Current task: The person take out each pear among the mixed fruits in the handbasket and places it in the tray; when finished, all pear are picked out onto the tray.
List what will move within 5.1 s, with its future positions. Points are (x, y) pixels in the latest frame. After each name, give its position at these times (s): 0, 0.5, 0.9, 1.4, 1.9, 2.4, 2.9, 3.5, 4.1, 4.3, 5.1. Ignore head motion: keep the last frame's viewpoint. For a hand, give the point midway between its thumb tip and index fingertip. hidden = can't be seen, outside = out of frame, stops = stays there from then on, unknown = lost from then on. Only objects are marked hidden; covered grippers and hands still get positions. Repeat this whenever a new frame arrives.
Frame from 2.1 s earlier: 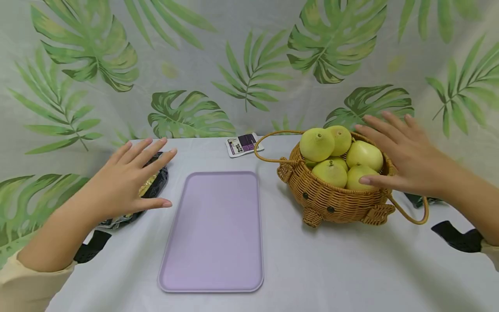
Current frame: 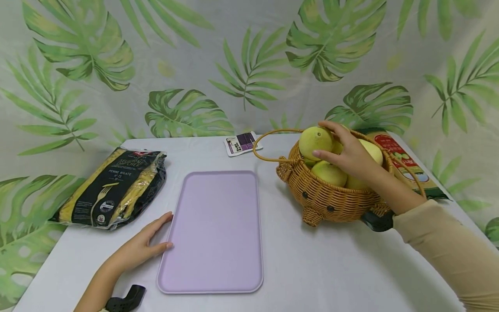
yellow-green pear: (315, 143) (315, 143) (316, 143) (316, 143) (320, 139) (269, 165) (225, 176) (213, 178) (210, 176) stops
right hand: (318, 137) (316, 135) (315, 135) (316, 137) (322, 132) (271, 159) (226, 169) (215, 170) (214, 170) (213, 169) (272, 166)

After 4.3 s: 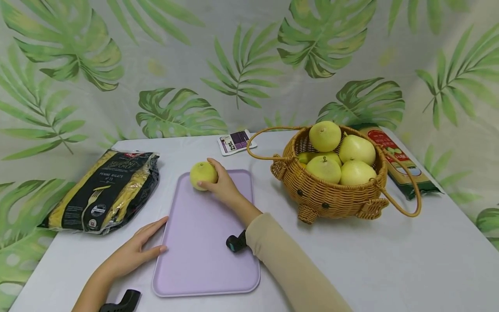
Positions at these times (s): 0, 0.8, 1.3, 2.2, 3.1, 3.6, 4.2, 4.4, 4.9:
right hand: (207, 169) (266, 165) (341, 129) (341, 112) (331, 122) (330, 127) (327, 132) (326, 130) (322, 130)

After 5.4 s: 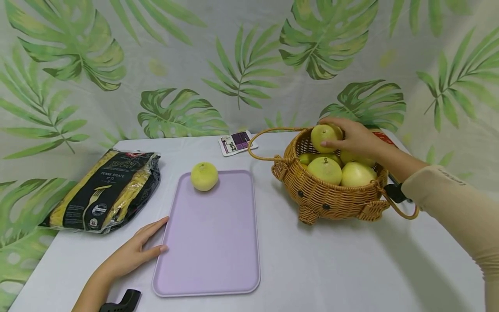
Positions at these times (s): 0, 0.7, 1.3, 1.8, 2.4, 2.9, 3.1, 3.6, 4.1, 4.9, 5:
yellow-green pear: (327, 138) (332, 118) (254, 173) (231, 179) (232, 174) (230, 173) stops
right hand: (322, 132) (334, 112) (256, 165) (230, 170) (231, 165) (231, 166) (229, 165) (229, 164) (290, 156) (332, 153) (332, 153)

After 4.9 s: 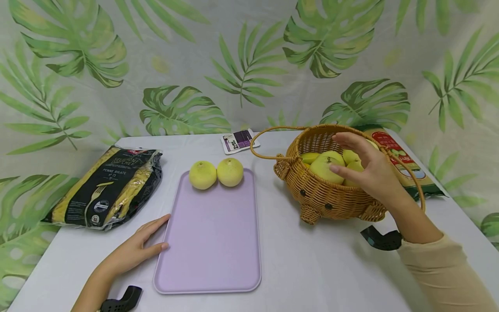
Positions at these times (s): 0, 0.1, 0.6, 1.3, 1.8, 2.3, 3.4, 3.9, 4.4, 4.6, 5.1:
yellow-green pear: (327, 169) (327, 169) (327, 169) (327, 169) (327, 170) (326, 171) (283, 172) (220, 186) (207, 199) stops
right hand: (335, 152) (335, 153) (333, 157) (327, 162) (324, 164) (322, 166) (283, 165) (218, 178) (204, 190) (204, 192) (207, 195)

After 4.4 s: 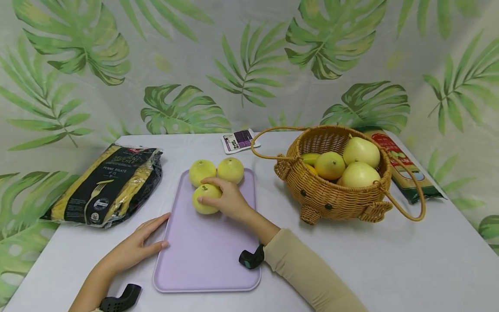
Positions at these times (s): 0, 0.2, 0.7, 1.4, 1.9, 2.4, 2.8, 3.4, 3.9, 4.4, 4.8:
right hand: (204, 189) (204, 192) (208, 194) (208, 182) (282, 167) (354, 158) (360, 160) (356, 165) (355, 168) (350, 170) (350, 170)

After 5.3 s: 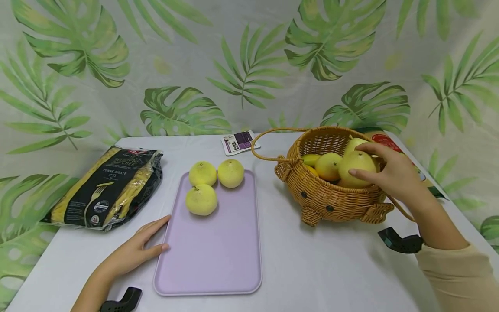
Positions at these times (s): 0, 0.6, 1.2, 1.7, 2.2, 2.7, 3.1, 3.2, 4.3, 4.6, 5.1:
pale yellow pear: (357, 170) (320, 158) (246, 192) (238, 196) (232, 197) stops
right hand: (354, 160) (324, 152) (244, 185) (236, 189) (229, 191) (257, 181) (333, 167) (342, 163) (363, 145) (360, 149) (358, 148)

